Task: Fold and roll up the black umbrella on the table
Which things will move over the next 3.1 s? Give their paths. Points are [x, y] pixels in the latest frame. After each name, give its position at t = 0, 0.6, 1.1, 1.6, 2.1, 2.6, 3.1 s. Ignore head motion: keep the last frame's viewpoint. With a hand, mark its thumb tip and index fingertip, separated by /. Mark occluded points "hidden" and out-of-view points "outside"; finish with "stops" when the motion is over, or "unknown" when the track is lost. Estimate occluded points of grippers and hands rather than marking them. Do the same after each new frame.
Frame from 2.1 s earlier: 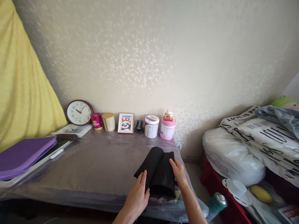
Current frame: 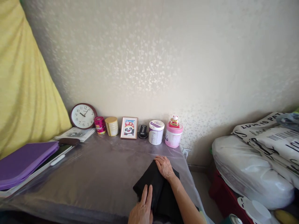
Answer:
left hand: [145, 212]/[152, 187] [145, 213]/[150, 186] [147, 207]/[147, 184] [147, 204]/[145, 183] [146, 208]/[146, 184] [145, 211]/[148, 185] [146, 210]/[148, 191]
right hand: [157, 161]/[153, 160] [157, 166]/[153, 165] [185, 177]/[181, 178] [179, 174]/[177, 178] [181, 174]/[180, 182] [165, 158]/[163, 159] [153, 160]/[154, 158]

